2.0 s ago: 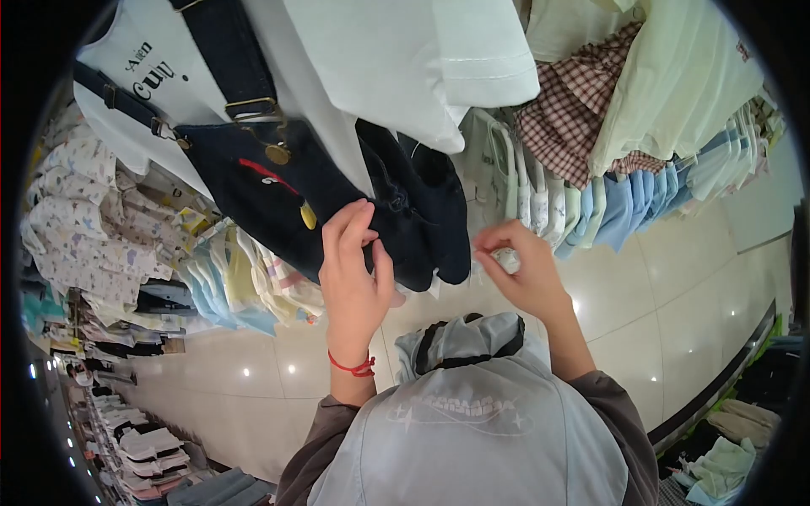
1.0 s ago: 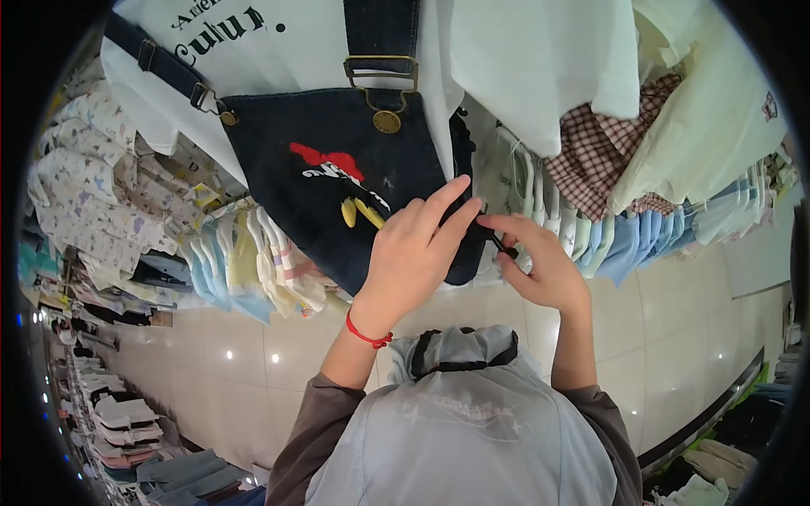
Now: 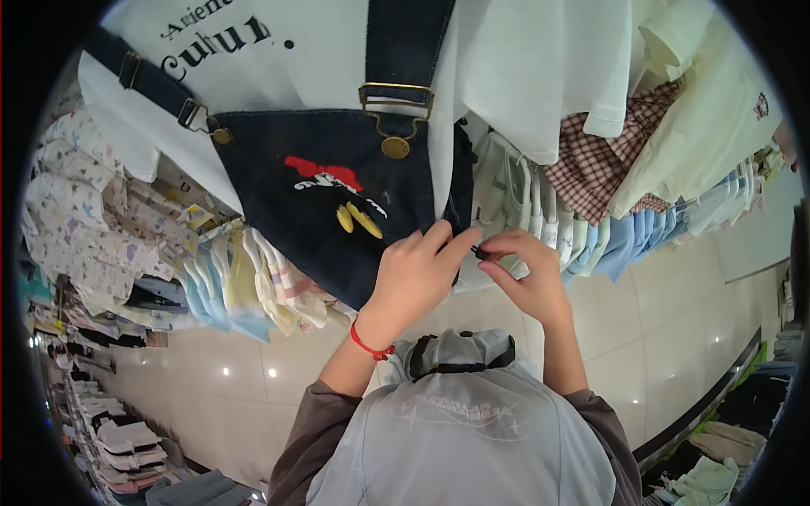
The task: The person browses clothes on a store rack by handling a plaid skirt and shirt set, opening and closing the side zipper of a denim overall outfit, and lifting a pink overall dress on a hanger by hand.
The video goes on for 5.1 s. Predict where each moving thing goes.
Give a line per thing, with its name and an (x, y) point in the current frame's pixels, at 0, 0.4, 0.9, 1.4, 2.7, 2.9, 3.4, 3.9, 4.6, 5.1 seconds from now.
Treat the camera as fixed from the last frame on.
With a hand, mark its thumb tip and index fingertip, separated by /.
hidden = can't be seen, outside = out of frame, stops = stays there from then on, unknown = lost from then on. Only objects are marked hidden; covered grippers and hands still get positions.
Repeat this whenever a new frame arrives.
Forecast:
dark denim overalls with white T-shirt: (327, 152) (330, 157) (328, 154) (323, 146) (337, 158) (366, 138) (370, 125) (313, 153) (262, 191) (255, 190)
left hand: (454, 253)/(464, 234) (472, 272)/(484, 252) (464, 276)/(472, 264) (463, 260)/(462, 249) (457, 279)/(464, 259) (278, 234)/(243, 222) (303, 249)/(292, 234) (268, 291)/(258, 278) (248, 302)/(238, 294) (241, 311)/(232, 302)
right hand: (486, 265)/(490, 249) (497, 271)/(501, 262) (491, 269)/(519, 261) (510, 265)/(529, 247) (521, 244)/(524, 237) (541, 213)/(542, 202) (376, 264)/(361, 264) (268, 290)/(254, 275) (240, 300)/(235, 295) (240, 301)/(236, 295)

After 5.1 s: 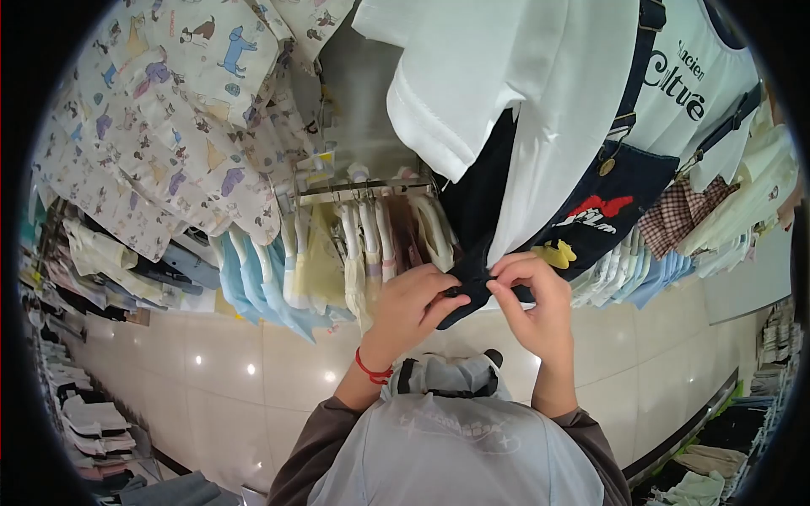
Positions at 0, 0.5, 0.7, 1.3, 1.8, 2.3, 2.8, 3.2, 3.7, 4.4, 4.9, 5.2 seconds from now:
dark denim overalls with white T-shirt: (611, 180) (610, 187) (615, 186) (586, 164) (563, 161) (584, 214) (591, 219) (609, 225) (611, 237) (616, 239) stops
left hand: (464, 298)/(452, 286) (474, 295)/(472, 280) (473, 293)/(465, 284) (426, 230)/(402, 202) (414, 217)/(394, 214) (497, 289)/(457, 230) (558, 273)/(559, 231) (548, 298)/(555, 221) (541, 325)/(552, 271) (535, 339)/(545, 278) (535, 339)/(556, 280) (538, 335)/(556, 282)
right hand: (494, 284)/(505, 275) (496, 294)/(478, 265) (498, 284)/(486, 256) (627, 219)/(651, 209) (567, 273)/(569, 258) (558, 360)/(558, 317) (562, 339)/(569, 310) (604, 334)/(641, 320) (548, 328)/(603, 313) (587, 328)/(606, 320) (622, 292)/(608, 309) (605, 303)/(608, 320)

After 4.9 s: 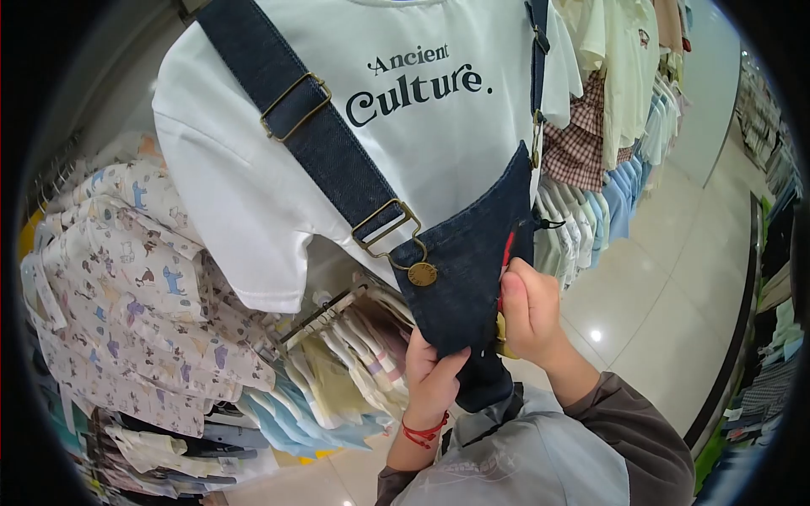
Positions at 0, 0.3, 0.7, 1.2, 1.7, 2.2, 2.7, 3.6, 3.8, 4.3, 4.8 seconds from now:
dark denim overalls with white T-shirt: (471, 238) (484, 226) (467, 228) (460, 228) (473, 229) (463, 236) (453, 177) (443, 202) (466, 209) (468, 182) (467, 170)
left hand: (466, 355)/(445, 304) (470, 349)/(449, 305) (450, 356)/(441, 293) (438, 321)/(423, 267) (445, 300)/(436, 277) (417, 301)/(409, 290) (414, 297)/(378, 270) (415, 327)/(395, 311) (448, 364)/(440, 334) (425, 353)/(427, 348) (409, 320)/(408, 309)
right hand: (499, 276)/(504, 295) (487, 296)/(509, 303) (505, 258)/(522, 244) (501, 283)/(505, 223) (496, 269)/(509, 222) (500, 263)/(506, 236) (493, 247)/(504, 214) (538, 290)/(532, 280) (535, 339)/(527, 317) (573, 295)/(569, 298) (549, 268)/(564, 270)

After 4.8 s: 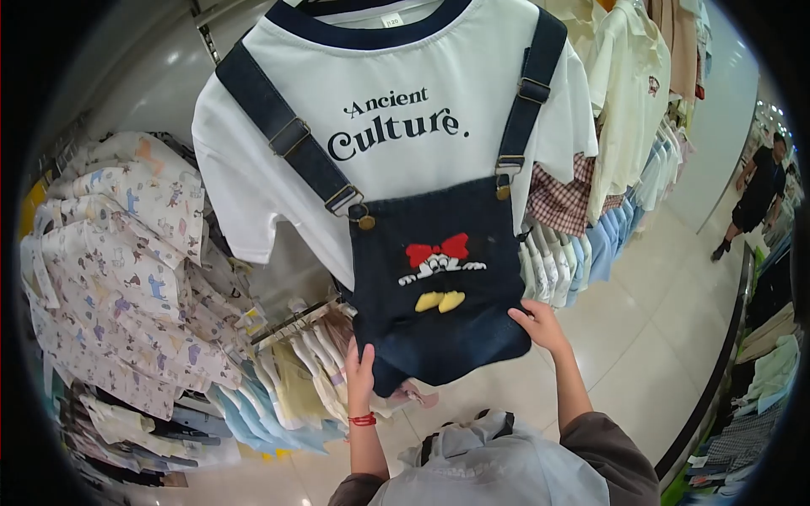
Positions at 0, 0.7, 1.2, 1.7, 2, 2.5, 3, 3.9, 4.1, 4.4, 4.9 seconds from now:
dark denim overalls with white T-shirt: (433, 218) (441, 198) (403, 223) stops
pink overall dress with cream shirt on hanger: hidden (376, 339) (366, 345) (357, 359) (379, 372) (410, 362) (403, 344) (387, 332) (396, 331) (402, 329) (391, 327)
left hand: (369, 344)/(371, 332) (425, 351)/(412, 337) (395, 351)/(383, 344) (385, 370)/(380, 363) (438, 383)/(427, 371) (403, 386)/(391, 369) (391, 387)/(381, 377) (397, 373)/(373, 360) (396, 344)/(395, 339) (398, 348)/(410, 353) (402, 347)/(393, 325)
right hand: (511, 312)/(527, 315) (519, 287)/(531, 272) (434, 384)/(430, 376) (367, 387)/(362, 354) (397, 357)/(393, 328) (411, 334)/(422, 312) (394, 270)/(410, 243) (391, 247)/(406, 223) (383, 261)/(399, 232) (389, 258)/(403, 230) (376, 282)/(389, 255)

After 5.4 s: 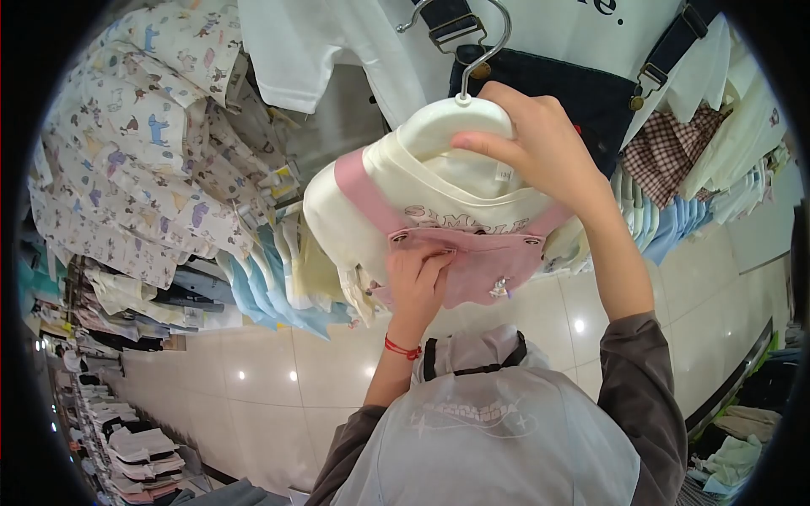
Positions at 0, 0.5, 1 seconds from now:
pink overall dress with cream shirt on hanger: (453, 234) (445, 237) (457, 263)
left hand: (445, 266)/(448, 258) (504, 272)/(501, 243) (515, 295)/(504, 287)
right hand: (457, 144)/(484, 114) (423, 176)/(453, 143) (423, 207)/(456, 176)

